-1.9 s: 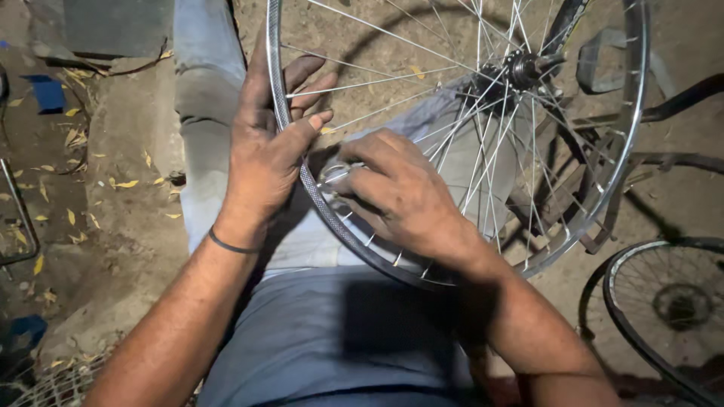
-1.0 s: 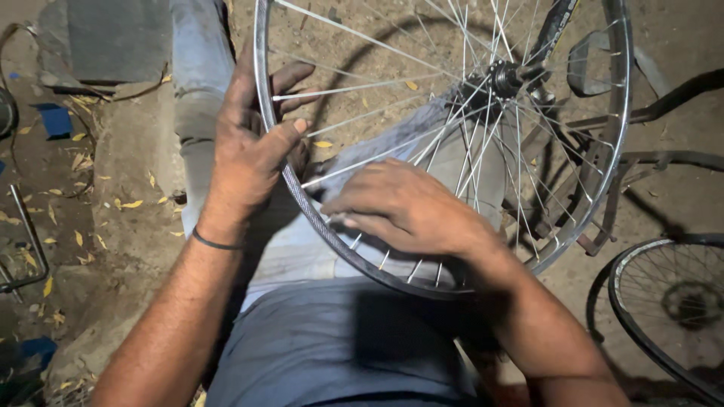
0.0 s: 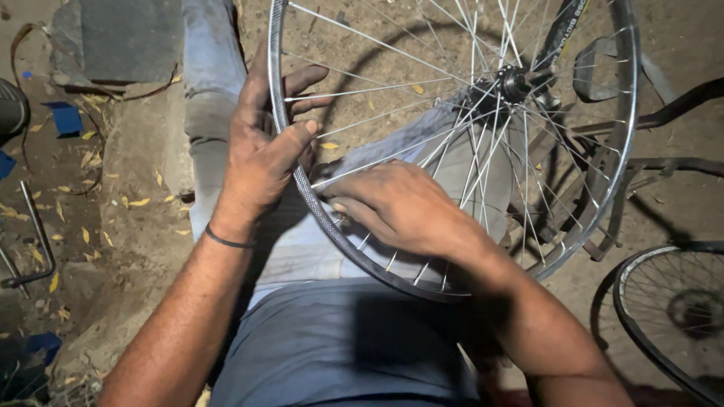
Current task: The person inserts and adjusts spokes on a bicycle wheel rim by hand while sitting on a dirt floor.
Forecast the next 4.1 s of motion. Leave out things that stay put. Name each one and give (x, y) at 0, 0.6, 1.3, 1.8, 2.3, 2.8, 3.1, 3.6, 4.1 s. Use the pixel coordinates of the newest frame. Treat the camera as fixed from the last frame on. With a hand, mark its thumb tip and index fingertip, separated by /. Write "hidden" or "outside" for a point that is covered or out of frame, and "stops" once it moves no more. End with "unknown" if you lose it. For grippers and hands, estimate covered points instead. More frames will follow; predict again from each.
ring-shaped metal spoke wrench: (340, 213) (347, 216) (344, 212) (340, 208) (377, 197) (358, 227) (361, 230) (355, 226) (361, 227)
left hand: (312, 130)/(270, 45) (314, 125)/(270, 36) (311, 124)/(269, 43) (304, 124)/(268, 38) (302, 112)/(260, 27) (303, 114)/(262, 33) (303, 110)/(261, 27) (301, 111)/(260, 27) (306, 109)/(267, 28)
right hand: (336, 212)/(326, 197) (354, 228)/(331, 196) (357, 231)/(353, 209) (349, 232)/(352, 209) (379, 230)/(366, 207) (363, 246)/(348, 220) (361, 238)/(344, 205) (367, 237)/(373, 224) (369, 245)/(377, 230)

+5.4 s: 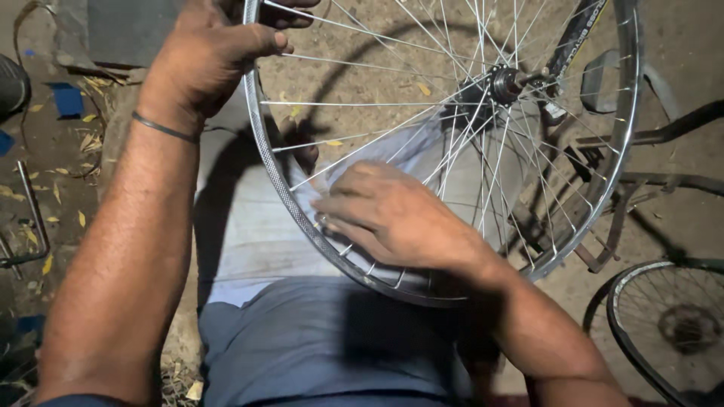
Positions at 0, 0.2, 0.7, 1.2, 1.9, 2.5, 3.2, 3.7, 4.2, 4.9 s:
silver spoked bicycle wheel: (455, 107) (454, 110) (456, 109) (455, 108) (455, 106) (461, 108) (449, 107) (457, 113) (453, 85) (462, 96)
ring-shaped metal spoke wrench: (325, 222) (320, 220) (333, 217) (330, 219) (330, 216) (381, 197) (350, 220) (420, 201) (380, 168) (347, 194)
left hand: (276, 33)/(274, 4) (277, 44)/(278, 14) (284, 42)/(281, 19) (279, 47)/(285, 6) (277, 46)/(284, 7) (280, 31)/(280, 30) (290, 45)/(287, 25) (303, 58)/(274, 18) (308, 104)/(252, 23) (307, 104)/(252, 12)
right hand: (327, 228)/(314, 202) (326, 222)/(316, 207) (350, 242)/(350, 227) (347, 237)/(314, 193) (340, 240)/(325, 200) (375, 222)/(379, 197) (363, 241)/(359, 227) (424, 218)/(426, 206) (376, 182)/(384, 160) (365, 209)/(343, 184)

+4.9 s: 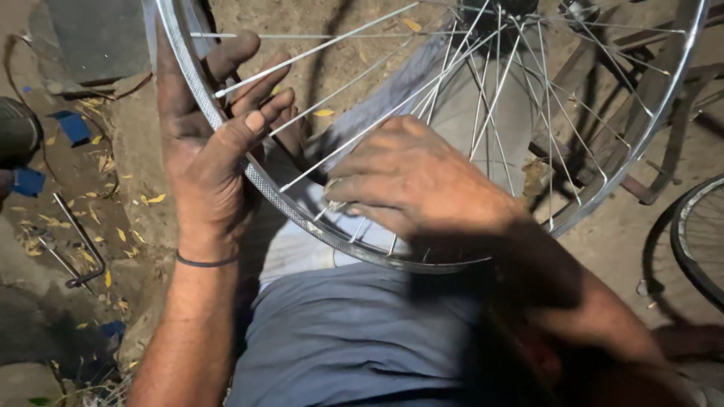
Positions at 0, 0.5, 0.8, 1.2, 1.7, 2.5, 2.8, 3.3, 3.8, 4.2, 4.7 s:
silver spoked bicycle wheel: (447, 62) (447, 66) (451, 66) (450, 68) (484, 68) (457, 92) (460, 75) (447, 49) stops
ring-shaped metal spoke wrench: (336, 201) (332, 204) (328, 205) (327, 206) (336, 227) (332, 227) (333, 220) (327, 203) (331, 200) (330, 197) (325, 193)
left hand: (259, 118)/(175, 22) (259, 120)/(181, 31) (258, 121)/(181, 32) (262, 120)/(187, 35) (283, 116)/(243, 51) (287, 146)/(236, 66) (284, 131)/(240, 59) (268, 107)/(205, 26) (267, 110)/(201, 27) (269, 106)/(201, 26) (265, 99)/(198, 16)
right hand: (359, 214)/(329, 192) (342, 224)/(332, 206) (330, 203)/(323, 185) (329, 204)/(330, 185) (326, 225)/(318, 202) (346, 244)/(339, 215) (345, 235)/(332, 198) (358, 234)/(333, 198) (342, 217)/(321, 182) (336, 196)/(324, 174) (337, 216)/(333, 189)

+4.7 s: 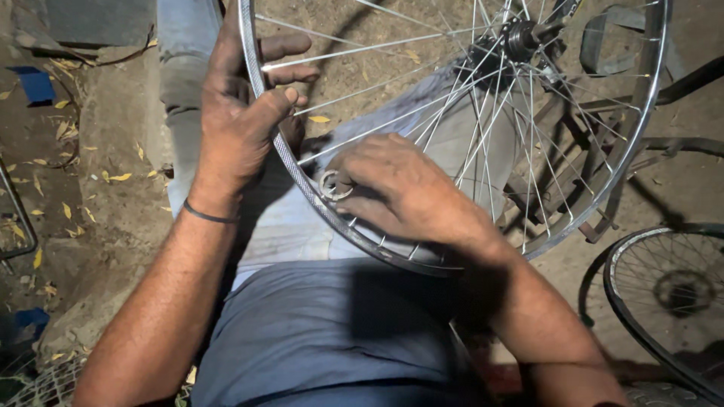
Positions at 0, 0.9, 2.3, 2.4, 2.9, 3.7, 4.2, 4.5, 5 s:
ring-shaped metal spoke wrench: (335, 185) (354, 213) (361, 216) (362, 213) (359, 209) (359, 211) (353, 204) (381, 185) (345, 210)
left hand: (292, 90)/(246, 1) (289, 88)/outside (291, 88)/outside (290, 90)/outside (291, 83)/outside (288, 89)/outside (288, 79)/outside (265, 42)/(268, 2) (273, 32)/(280, 0)
right hand: (342, 209)/(345, 182) (361, 233)/(344, 212) (369, 233)/(375, 216) (363, 216)/(361, 190) (370, 211)/(355, 179) (373, 230)/(369, 208) (360, 228)/(361, 204) (372, 208)/(368, 172) (352, 205)/(348, 193)

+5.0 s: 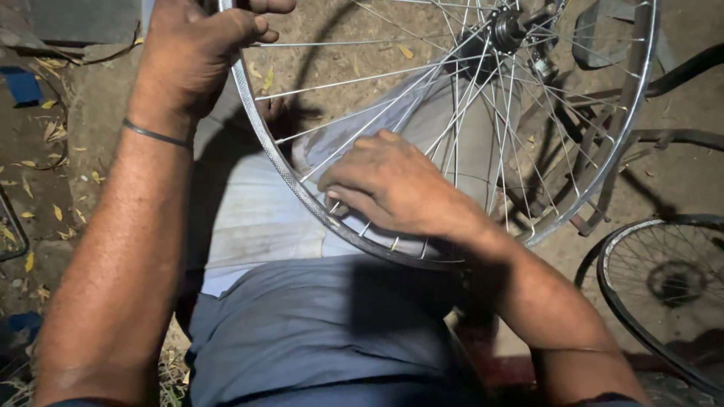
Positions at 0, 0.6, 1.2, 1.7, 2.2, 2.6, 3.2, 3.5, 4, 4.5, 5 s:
silver spoked bicycle wheel: (455, 70) (465, 67) (466, 67) (473, 69) (457, 61) (461, 69) (461, 63) (462, 66) (458, 65) (447, 50) (437, 65)
ring-shaped metal spoke wrench: (336, 203) (343, 200) (346, 198) (349, 194) (334, 180) (372, 136) (355, 197) (360, 205) (358, 203) (355, 186) (300, 131)
left hand: (258, 16)/outside (259, 21)/outside (261, 22)/(263, 1) (259, 25)/(258, 13) (308, 111)/outside (301, 100)/outside (297, 107)/outside (300, 104)/outside (299, 101)/outside (278, 86)/outside (263, 16)/outside
right hand: (343, 198)/(339, 187) (359, 218)/(342, 184) (354, 216)/(335, 181) (355, 216)/(353, 197) (337, 198)/(317, 154) (362, 175)/(374, 156) (371, 230)/(351, 213) (374, 206)/(365, 189) (372, 209)/(358, 183) (357, 217)/(352, 186) (317, 162)/(315, 139)

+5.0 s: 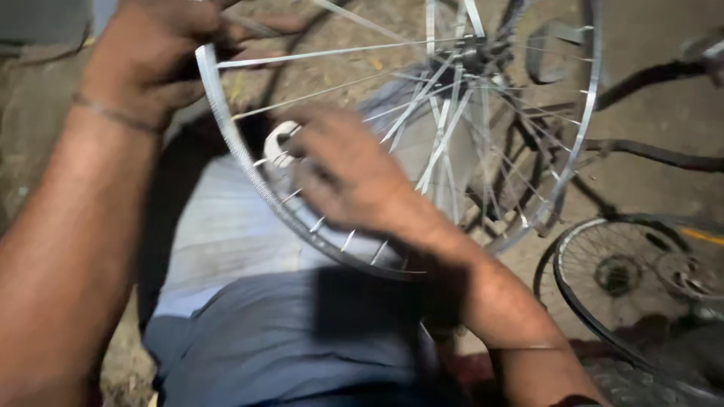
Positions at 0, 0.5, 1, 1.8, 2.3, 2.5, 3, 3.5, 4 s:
silver spoked bicycle wheel: (416, 81) (435, 85) (443, 85) (440, 84) (439, 85) (440, 81) stops
ring-shaped metal spoke wrench: (283, 144) (332, 185) (314, 191) (329, 217) (333, 213) (337, 213) (348, 210) (348, 214) (344, 214)
left hand: (246, 29)/(273, 6) (251, 36)/(266, 40) (248, 32)/(259, 10) (252, 25)/(267, 13) (261, 23)/(274, 12) (257, 28)/(270, 16) (253, 25)/(264, 5) (255, 21)/(268, 10) (258, 28)/(275, 9)
right hand: (300, 174)/(298, 151) (347, 200)/(328, 169) (323, 207)/(315, 192) (342, 223)/(318, 207) (338, 215)/(324, 200) (347, 224)/(334, 215) (356, 226)/(352, 201) (363, 240)/(355, 221) (363, 240)/(357, 217)

